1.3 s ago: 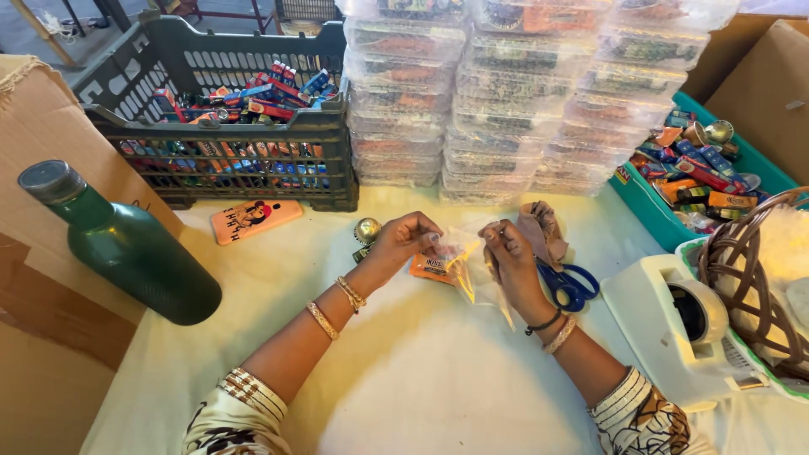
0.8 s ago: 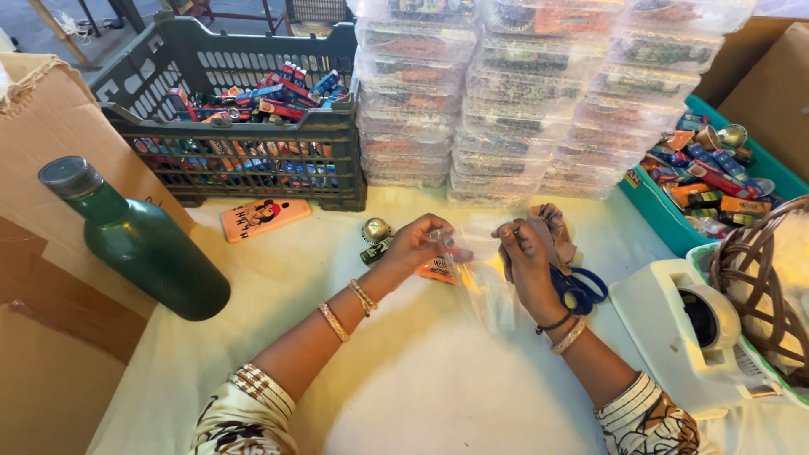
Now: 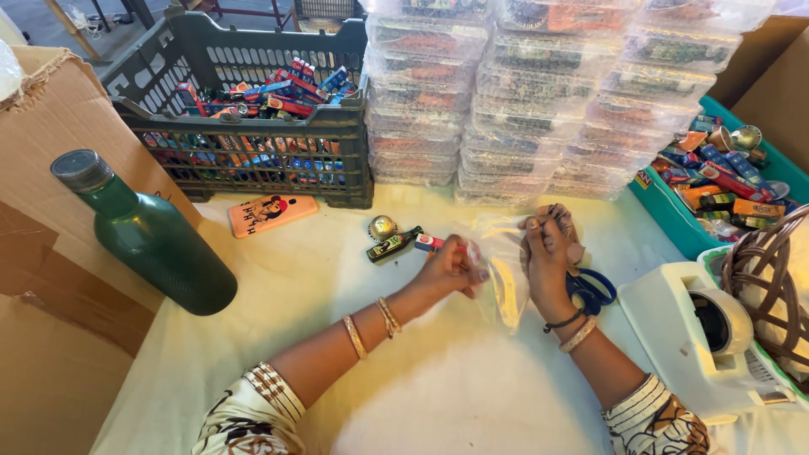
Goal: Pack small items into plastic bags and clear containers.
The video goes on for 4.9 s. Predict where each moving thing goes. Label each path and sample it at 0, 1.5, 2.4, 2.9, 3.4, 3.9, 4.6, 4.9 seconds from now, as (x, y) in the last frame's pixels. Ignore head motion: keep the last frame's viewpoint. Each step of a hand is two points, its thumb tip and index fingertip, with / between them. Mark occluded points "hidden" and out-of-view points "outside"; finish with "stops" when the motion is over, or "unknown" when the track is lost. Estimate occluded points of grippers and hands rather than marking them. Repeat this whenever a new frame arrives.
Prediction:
clear plastic bag: (501, 272) (498, 272) (494, 309) (501, 297) (502, 252) (493, 219) (467, 269) (472, 258)
left hand: (476, 274)/(472, 249) (464, 251)/(460, 246) (470, 258)/(464, 260) (478, 273)/(483, 246) (468, 276)/(489, 222) (466, 263)/(474, 206) (446, 234)/(439, 228) (441, 233)/(436, 229)
right hand: (533, 222)/(523, 230) (537, 216)/(530, 224) (494, 239)/(494, 240) (511, 228)/(514, 231) (543, 212)/(541, 214) (533, 223)/(532, 214) (501, 240)/(498, 242) (509, 233)/(505, 238)

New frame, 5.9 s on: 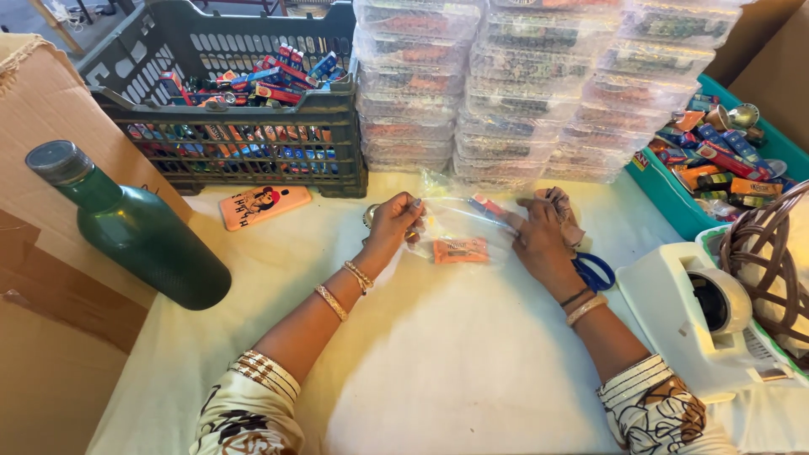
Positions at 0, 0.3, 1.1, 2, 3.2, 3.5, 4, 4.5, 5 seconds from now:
clear plastic bag: (455, 217) (446, 208) (462, 212) (459, 225) (441, 232) (439, 232) (438, 233) stops
miniature dark green bottle: hidden hidden (424, 238) (545, 209) (524, 239) (522, 239) (537, 231) (537, 231) (519, 238)
small orange packet: (460, 250) (467, 241) hidden (493, 220) stops
left hand: (420, 204)/(420, 214) (407, 190)/(407, 204) (416, 195)/(416, 207) (415, 214)/(414, 227) (465, 280)/(487, 272) (454, 271)/(478, 251) (454, 266)/(461, 259) stops
right hand: (512, 238)/(503, 220) (471, 258)/(454, 237) (453, 245)/(444, 230) (569, 215)/(563, 201) (547, 234)/(539, 228) (538, 233)/(541, 221) (491, 247)/(491, 252) (487, 257)/(488, 237) (522, 237)/(530, 225)

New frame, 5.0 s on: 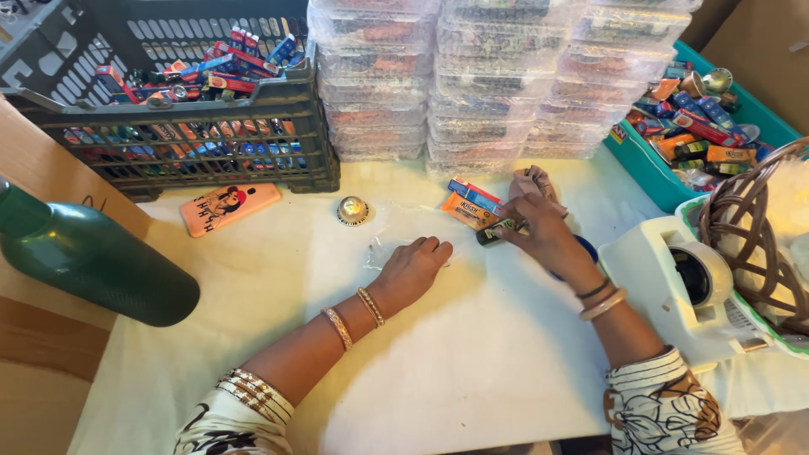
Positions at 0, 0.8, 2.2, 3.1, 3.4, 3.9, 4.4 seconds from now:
clear plastic bag: (407, 231) (409, 229) (413, 231) (423, 234) (428, 237) stops
miniature dark green bottle: (498, 230) (496, 238) (486, 253) (468, 244) (459, 245) (445, 252) (430, 257)
left hand: (437, 264)/(442, 257) (436, 262)/(438, 254) (432, 264)/(440, 256) (441, 257)/(439, 245) (439, 278)/(448, 238) (443, 274)/(441, 233) (428, 243)/(441, 243)
right hand: (501, 228)/(509, 215) (511, 252)/(509, 230) (504, 263)/(499, 247) (480, 258)/(475, 238) (483, 255)/(468, 234) (453, 263)/(461, 242) (464, 260)/(463, 245)

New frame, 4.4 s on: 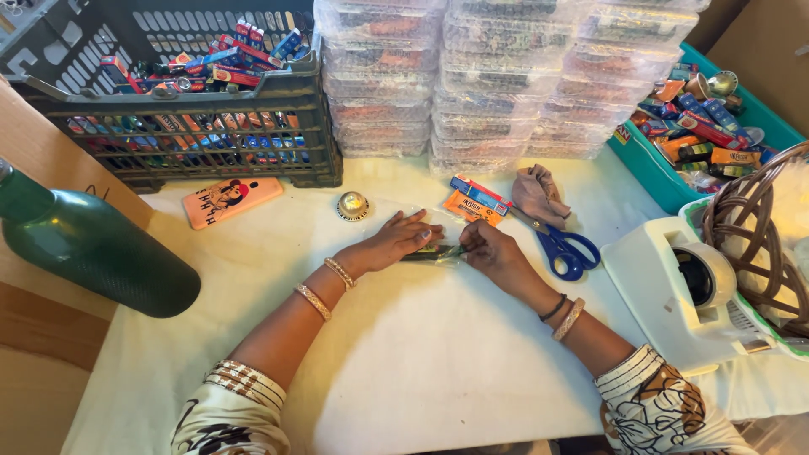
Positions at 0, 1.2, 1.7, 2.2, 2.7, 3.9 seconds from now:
left hand: (429, 240)/(442, 241) (424, 228)/(438, 229) (416, 213)/(424, 223) (417, 219)/(429, 225) (419, 217)/(431, 220) (398, 219)/(395, 196)
right hand: (464, 258)/(464, 243) (449, 258)/(461, 230) (467, 249)/(473, 229) (469, 242)/(480, 222) (460, 252)/(455, 223) (455, 259)/(451, 229)

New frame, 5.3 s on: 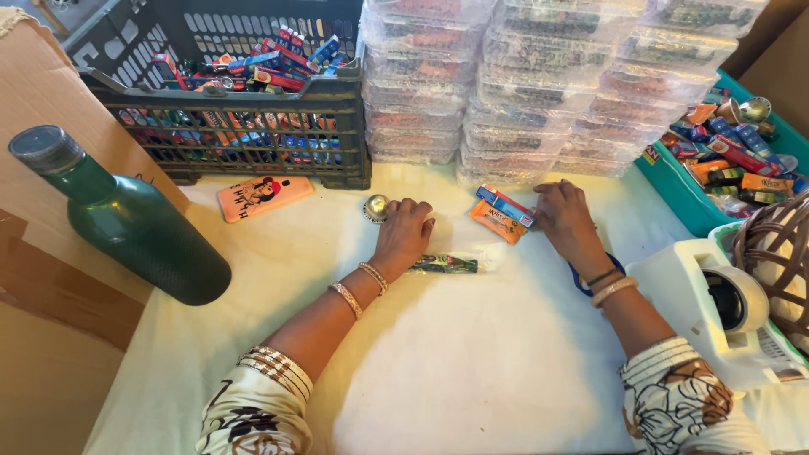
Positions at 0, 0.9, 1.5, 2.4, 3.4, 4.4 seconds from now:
mini red and blue toothpaste box: (506, 206) (538, 218) (551, 225) (549, 233) (473, 244) (445, 247)
left hand: (432, 224)/(430, 210) (429, 222)/(427, 214) (430, 222)/(427, 213) (432, 222)/(428, 215) (432, 217)/(427, 216) (419, 197)/(416, 200)
right hand: (538, 210)/(539, 190) (564, 223)/(571, 211) (578, 223)/(570, 222) (584, 216)/(573, 218) (512, 239)/(508, 236) (508, 238)/(502, 232)

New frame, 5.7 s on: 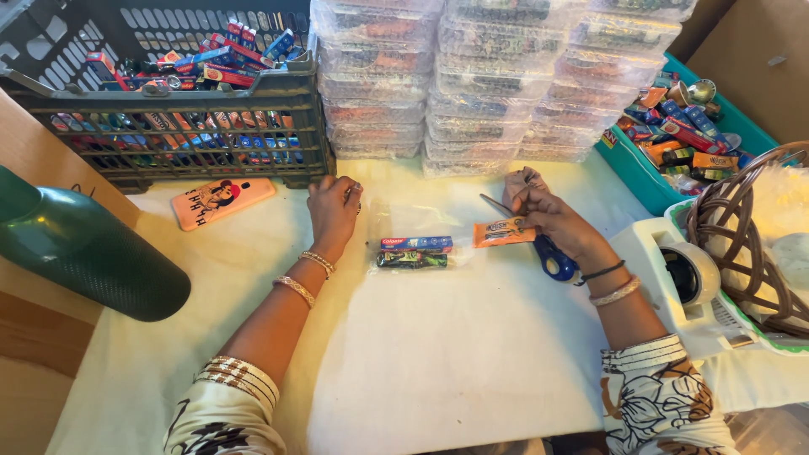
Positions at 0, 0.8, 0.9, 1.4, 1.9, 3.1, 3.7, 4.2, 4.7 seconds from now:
small orange packet: (504, 231) (489, 224) (482, 220) (439, 221) (416, 229) (390, 231) stops
small round gold cup: hidden hidden hidden hidden hidden (366, 190) (441, 226) (505, 230) (455, 220)
left hand: (360, 188)/(357, 190) (378, 199)/(374, 200) (378, 198)/(374, 199) (372, 198)/(371, 194) (359, 193)/(356, 191) (377, 200)/(367, 166) (436, 244)/(452, 225) (398, 204)/(388, 191) (403, 210)/(395, 197)
right hand: (524, 223)/(515, 212) (511, 215)/(513, 206) (505, 215)/(507, 206) (472, 221)/(480, 208) (461, 211)/(459, 199) (475, 205)/(461, 202) (453, 228)/(444, 199) (504, 210)/(501, 208) (471, 218)/(462, 209)

